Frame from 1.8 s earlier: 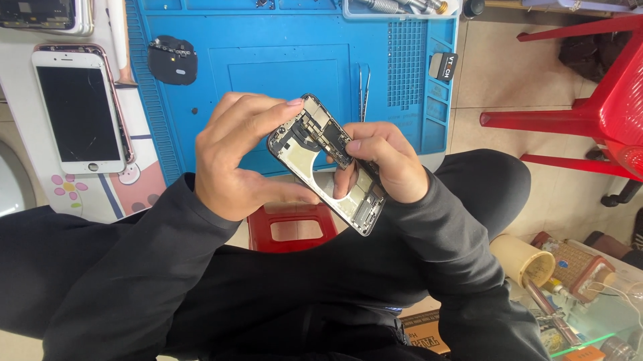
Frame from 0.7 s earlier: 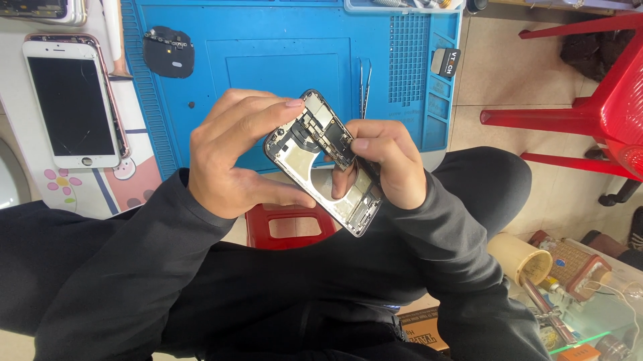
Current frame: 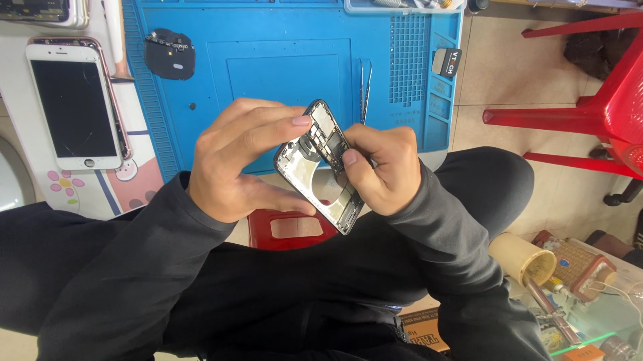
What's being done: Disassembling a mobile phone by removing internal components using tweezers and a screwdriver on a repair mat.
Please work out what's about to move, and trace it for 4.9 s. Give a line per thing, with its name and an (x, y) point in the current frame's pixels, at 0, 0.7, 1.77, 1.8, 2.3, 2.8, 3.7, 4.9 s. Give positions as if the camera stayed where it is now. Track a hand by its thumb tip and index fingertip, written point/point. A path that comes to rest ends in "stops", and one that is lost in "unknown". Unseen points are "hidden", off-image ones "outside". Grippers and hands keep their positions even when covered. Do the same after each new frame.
opened phone chassis with logic board: (320, 166) (321, 174) (320, 175) (320, 174) (320, 167) (326, 165) (309, 136) (307, 132)
left hand: (322, 215)/(307, 127) (315, 219)/(299, 120) (310, 218)/(300, 122) (310, 218)/(300, 122) (308, 211)/(299, 110) (296, 192)/(298, 89) (269, 139)/(296, 83) (296, 147)/(305, 127)
right hand: (352, 160)/(339, 158) (357, 162)/(339, 174) (352, 164)/(339, 175) (354, 164)/(339, 174) (354, 158)/(340, 170) (370, 148)/(333, 161) (349, 147)/(338, 167) (329, 154)/(321, 165)

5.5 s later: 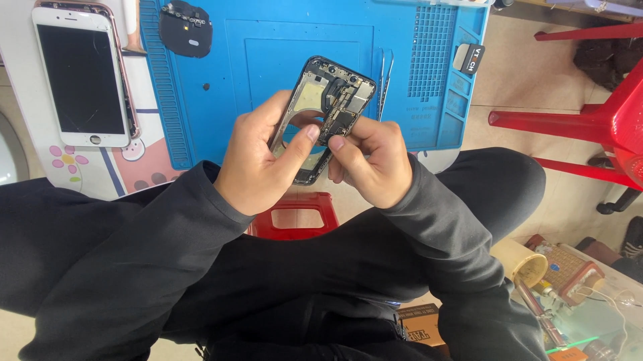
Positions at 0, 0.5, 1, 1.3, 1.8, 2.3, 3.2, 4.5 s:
opened phone chassis with logic board: (321, 119) (317, 118) (314, 115) (308, 113) (304, 113) (303, 115) (302, 111) (296, 116)
left hand: (314, 133)/(323, 115) (311, 132)/(321, 109) (309, 131)/(319, 105) (302, 127)/(309, 103) (298, 122)/(304, 85) (299, 125)/(304, 92) (298, 123)/(302, 84) (310, 128)/(304, 100)
right hand: (338, 144)/(325, 147) (341, 141)/(328, 150) (339, 136)/(325, 141) (334, 128)/(348, 121) (326, 117)/(326, 117) (321, 118)/(327, 118) (324, 115)/(327, 120) (386, 98)/(387, 79)

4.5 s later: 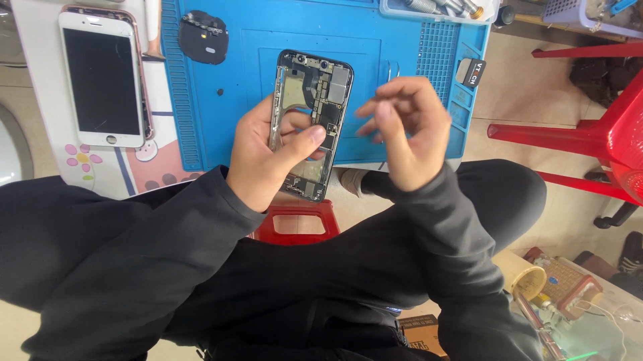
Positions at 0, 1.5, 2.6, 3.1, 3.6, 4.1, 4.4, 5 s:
opened phone chassis with logic board: (308, 124) (304, 119) (299, 111) (291, 107) (300, 102) (307, 112) (305, 100) (303, 87)
curved metal tweezers: (393, 71) (359, 135) (357, 128) (400, 89) (399, 110) stops
silver precision screwdriver: outside outside outside outside outside (442, 6) (490, 19) (387, 107)
left hand: (321, 136)/(315, 109) (316, 132)/(305, 112) (314, 127)/(301, 112) (308, 115)/(287, 98) (311, 114)/(288, 59) (315, 129)/(306, 62) (318, 137)/(314, 63) (302, 114)/(305, 101)
right hand: (394, 110)/(394, 92) (361, 131)/(357, 131) (355, 125)/(348, 123) (394, 86)/(396, 79) (423, 56)/(421, 55) (439, 7)/(447, 5) (454, 22)/(462, 12) (368, 98)/(372, 98)

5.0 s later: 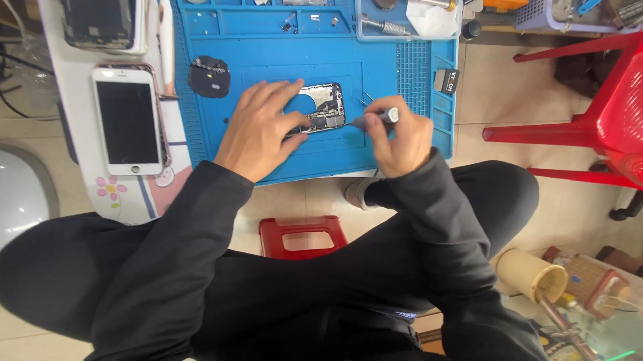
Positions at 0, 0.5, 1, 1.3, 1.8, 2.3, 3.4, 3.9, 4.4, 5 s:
silver precision screwdriver: (377, 118) (339, 122) (334, 123) (335, 120) (325, 129) (303, 124) (310, 127) (314, 127) (316, 128) (368, 79)
right hand: (360, 113)/(364, 113) (333, 120)/(334, 118) (331, 120)/(331, 119) (331, 119)/(331, 118) (314, 127)/(323, 124) (308, 116)/(308, 110) (333, 126)/(313, 113) (324, 125)/(314, 113) (328, 132)/(316, 120) (361, 83)/(374, 61)

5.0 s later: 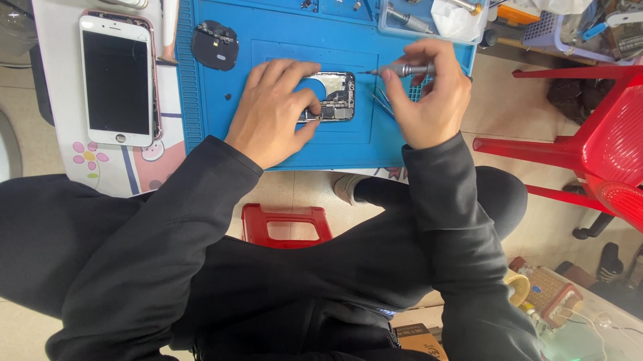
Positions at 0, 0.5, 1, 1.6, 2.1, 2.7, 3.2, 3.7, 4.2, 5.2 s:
curved metal tweezers: (386, 104) (386, 104) (386, 104) (386, 104) (386, 104) (386, 104) (386, 104) (386, 104) (425, 108) (362, 121)
silver precision screwdriver: (402, 70) (413, 64) (415, 75) (381, 82) (390, 84) (384, 84) (430, 59) (442, 19) (448, 18) (448, 18)
right hand: (386, 75)/(407, 53) (400, 66)/(420, 46) (403, 67)/(419, 66) (393, 82)/(382, 72) (387, 93)/(384, 68) (388, 91)/(380, 75) (420, 62)/(425, 50) (432, 22)/(434, 1) (394, 114)/(399, 107) (351, 126)/(347, 120)

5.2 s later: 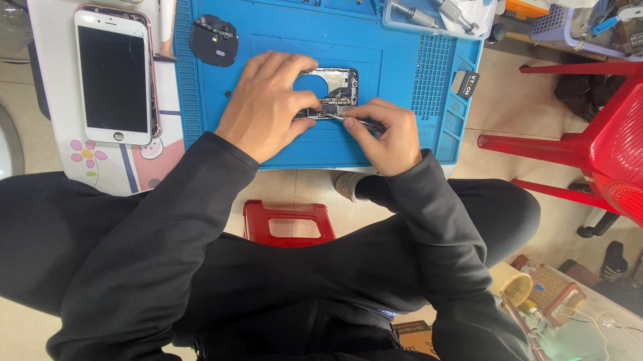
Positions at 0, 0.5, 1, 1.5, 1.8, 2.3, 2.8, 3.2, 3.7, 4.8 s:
curved metal tweezers: (358, 121) (361, 120) (374, 116) (379, 114) (376, 114) (377, 117) (385, 114) (385, 109) (379, 106) (358, 113)
left hand: (309, 118)/(311, 109) (320, 115)/(323, 106) (334, 117)/(335, 107) (327, 113)/(333, 108) (330, 114)/(335, 111) (332, 119)/(336, 113) (329, 107)/(339, 99) (328, 99)/(343, 94) (323, 107)/(334, 87) (295, 107)/(302, 96)
right hand: (350, 123)/(346, 117) (356, 123)/(349, 117) (367, 116)/(355, 113) (366, 113)/(358, 114) (362, 114)/(355, 113) (359, 114)/(355, 115) (365, 111)/(360, 112) (362, 112)/(356, 113) (363, 109)/(357, 111) (356, 115)/(351, 111)

